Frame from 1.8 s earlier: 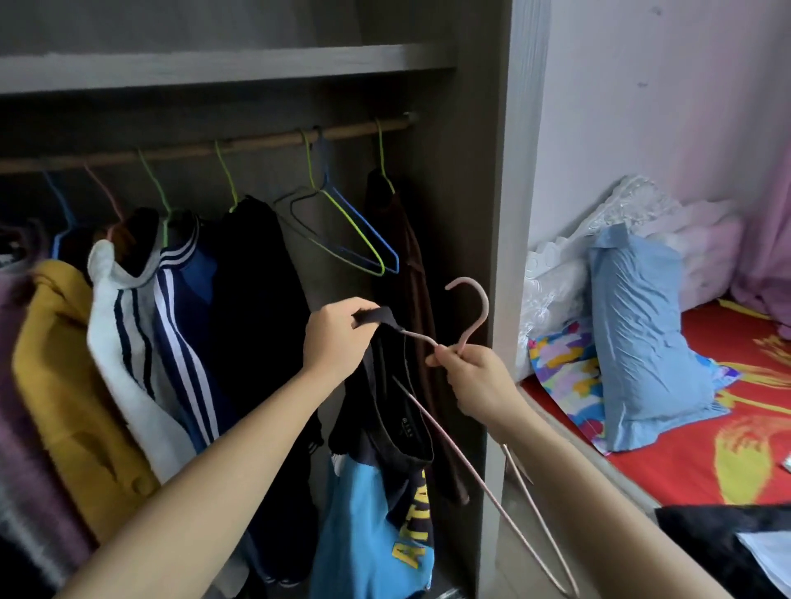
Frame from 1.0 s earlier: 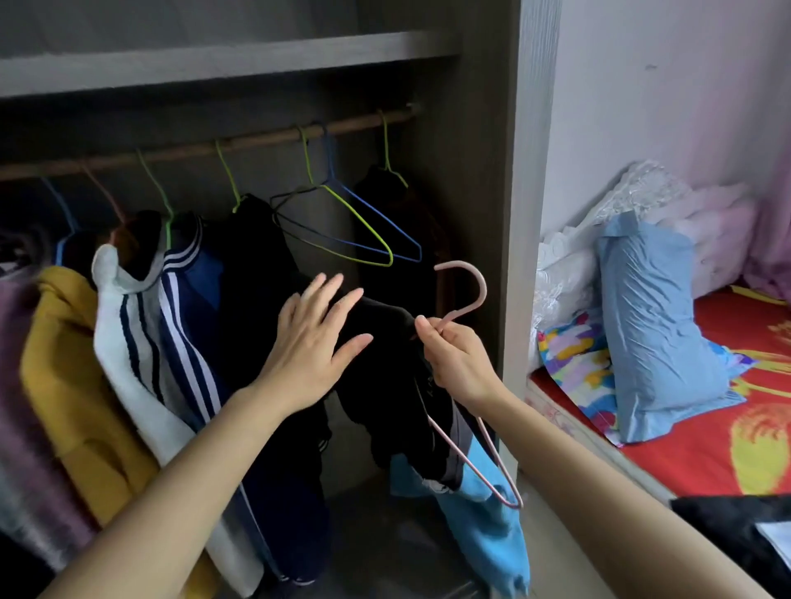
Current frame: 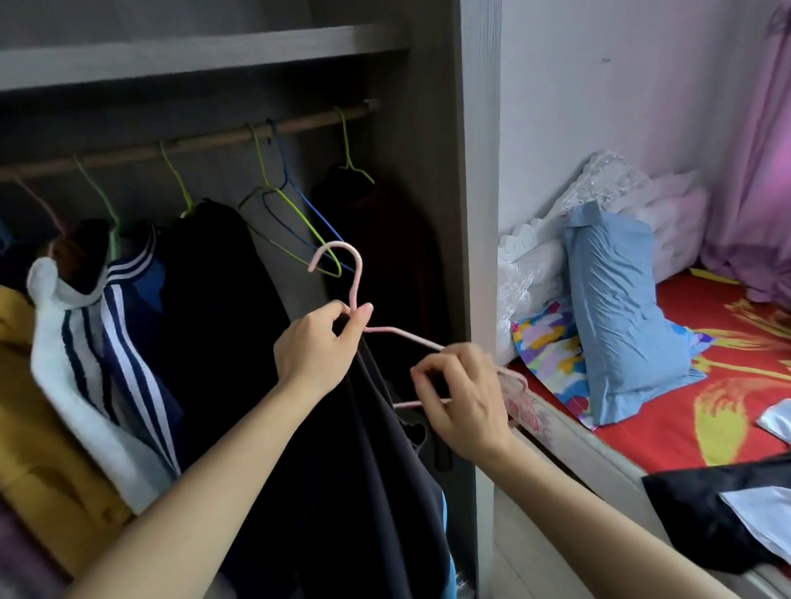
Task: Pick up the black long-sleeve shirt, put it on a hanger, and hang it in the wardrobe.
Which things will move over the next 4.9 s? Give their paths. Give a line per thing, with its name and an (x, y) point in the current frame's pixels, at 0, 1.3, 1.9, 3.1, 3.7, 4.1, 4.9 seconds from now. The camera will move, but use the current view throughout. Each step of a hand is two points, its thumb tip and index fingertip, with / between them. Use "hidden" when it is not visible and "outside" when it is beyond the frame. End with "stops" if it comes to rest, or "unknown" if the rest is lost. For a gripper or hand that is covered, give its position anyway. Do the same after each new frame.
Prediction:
black long-sleeve shirt with blue sleeves: (358, 482) (365, 485) (390, 443) (391, 441) (331, 440) (258, 339) (250, 337)
pink wire hanger: (365, 346) (320, 359) (412, 314) (376, 259) (314, 269) (231, 200) (223, 220)
left hand: (367, 302)/(349, 332) (319, 327)/(295, 345) (265, 311)/(246, 347) (303, 288)/(310, 289) (244, 311)/(226, 279) (185, 288)/(161, 240) (197, 279)/(177, 243)
right hand: (420, 370)/(422, 362) (421, 352)/(422, 344) (449, 316)/(456, 316) (415, 248)/(419, 266) (335, 272)/(326, 291) (244, 211)/(244, 228) (246, 237)/(254, 230)

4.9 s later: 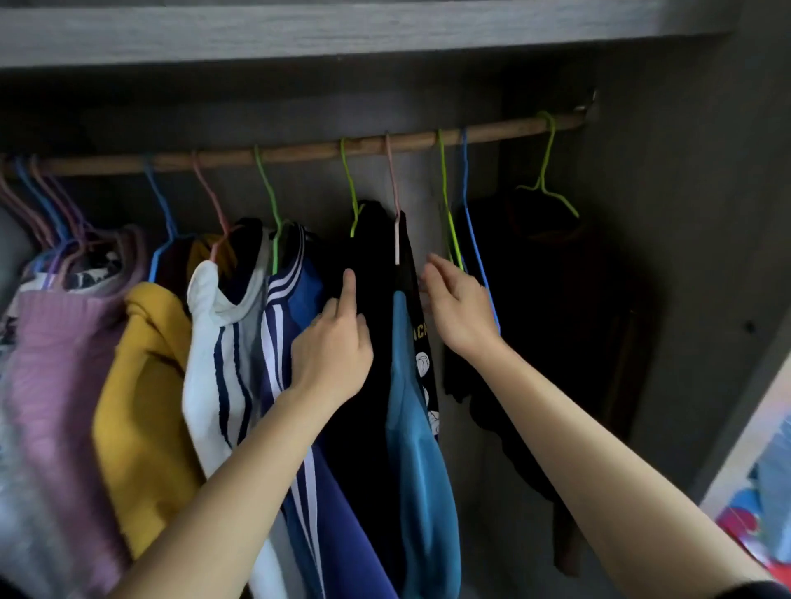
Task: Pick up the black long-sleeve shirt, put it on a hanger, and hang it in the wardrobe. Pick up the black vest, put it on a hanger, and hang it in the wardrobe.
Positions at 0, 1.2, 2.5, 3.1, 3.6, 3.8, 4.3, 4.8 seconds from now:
left hand: (360, 311)/(345, 264) outside outside outside outside outside outside outside
right hand: (426, 268)/(425, 256) outside outside outside outside outside outside outside

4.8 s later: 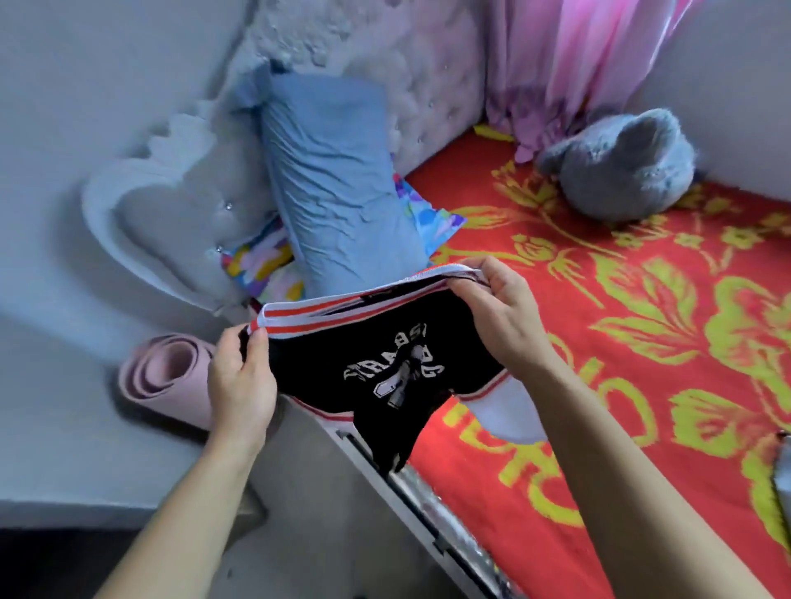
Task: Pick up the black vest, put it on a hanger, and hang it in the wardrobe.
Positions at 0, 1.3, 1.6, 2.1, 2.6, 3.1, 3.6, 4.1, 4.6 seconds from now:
black number 23 jersey with white sleeves: (393, 371) outside outside outside outside outside outside outside outside
right hand: (454, 282)/(445, 277) outside outside outside outside outside outside outside outside

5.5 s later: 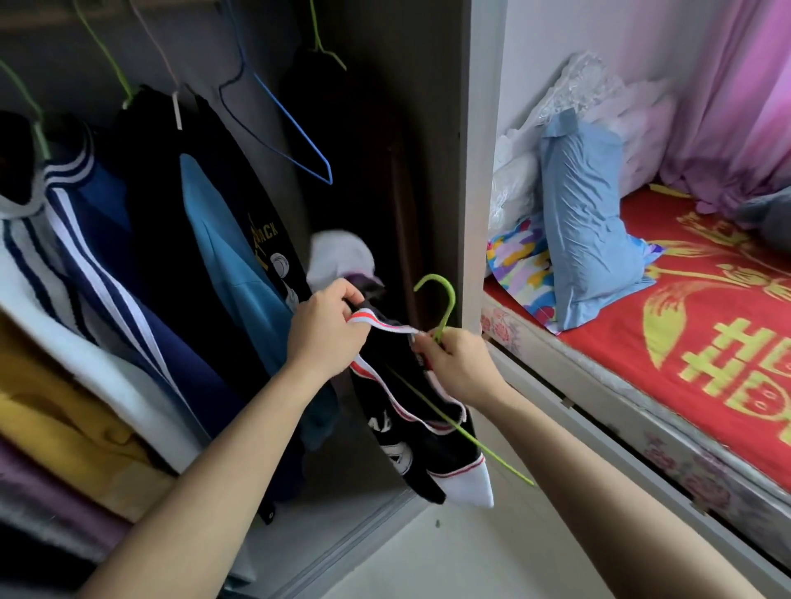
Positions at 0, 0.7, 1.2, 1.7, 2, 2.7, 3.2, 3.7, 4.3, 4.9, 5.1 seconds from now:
black number 23 jersey with white sleeves: (408, 401) (386, 390) (367, 413) (383, 384) (388, 387) (385, 406) (429, 377) (413, 368) (441, 406) (352, 341) (323, 305)
lime green wire hanger: (430, 368) (432, 324) (391, 298) (368, 269) (367, 269) (331, 281) (411, 281) (395, 258) (374, 266) (209, 169) (182, 117)
left hand: (364, 313)/(361, 312) (367, 278)/(376, 274) (393, 265)/(371, 267) (373, 238)/(357, 249) (371, 241)/(360, 259) (332, 250)/(324, 265) (344, 253)/(352, 251) (348, 242)/(358, 241) (328, 254)/(337, 259) (198, 221)/(174, 172) (187, 197)/(166, 156)
right hand: (417, 328)/(415, 357) (448, 318)/(448, 339) (454, 335)/(469, 305) (403, 338)/(402, 323) (399, 326)/(395, 320) (465, 326)/(467, 325) (448, 283)/(453, 282) (442, 232)/(439, 244) (423, 251)/(420, 268) (273, 164)/(250, 167) (231, 122)/(222, 135)

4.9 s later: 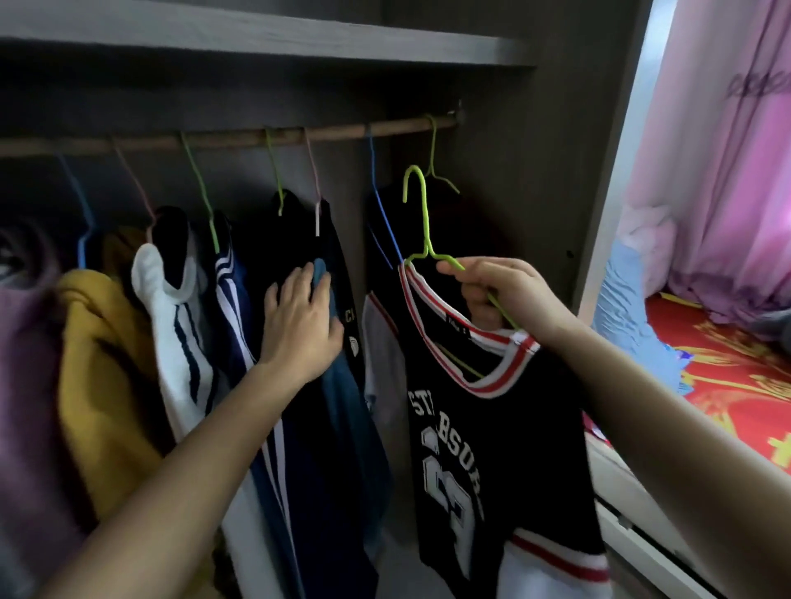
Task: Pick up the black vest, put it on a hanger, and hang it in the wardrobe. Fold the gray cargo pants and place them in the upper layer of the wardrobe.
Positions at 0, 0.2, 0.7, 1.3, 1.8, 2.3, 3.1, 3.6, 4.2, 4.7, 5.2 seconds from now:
black number 23 jersey with white sleeves: (476, 445) (434, 402) (393, 342) (398, 347) (401, 396) (401, 396) hidden hidden hidden hidden hidden
lime green wire hanger: (439, 282) (395, 233) (351, 183) (353, 197) (355, 218) hidden hidden hidden hidden hidden hidden
left hand: (338, 313)/(322, 269) (336, 292)/(318, 254) (291, 175)/(269, 126) (293, 185)/(270, 133) (378, 321)/(359, 287) outside/(748, 356) outside outside outside outside outside
right hand: (456, 274)/(437, 276) (409, 235)/(395, 245) (349, 183)/(340, 193) (367, 225)/(365, 218) (466, 341)/(468, 325) outside outside outside outside outside outside

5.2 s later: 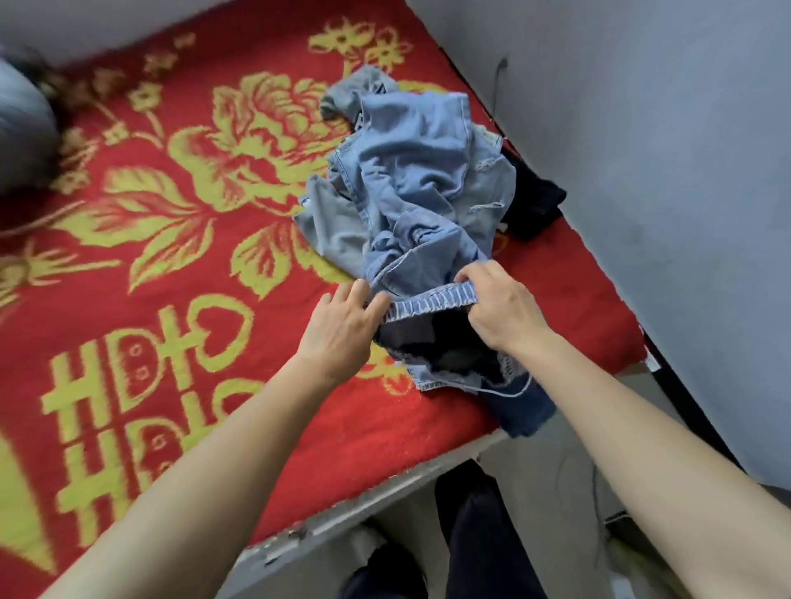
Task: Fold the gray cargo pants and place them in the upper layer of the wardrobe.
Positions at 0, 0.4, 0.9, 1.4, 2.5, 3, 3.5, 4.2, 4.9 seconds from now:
gray-blue denim cargo pants: (420, 253) (267, 306) (84, 318) outside outside outside outside outside (205, 413)
left hand: (357, 329)/(378, 299) (136, 351)/(95, 345) unknown
right hand: (482, 301)/(460, 279) (306, 276)/(254, 201) (281, 433)/(310, 387) unknown

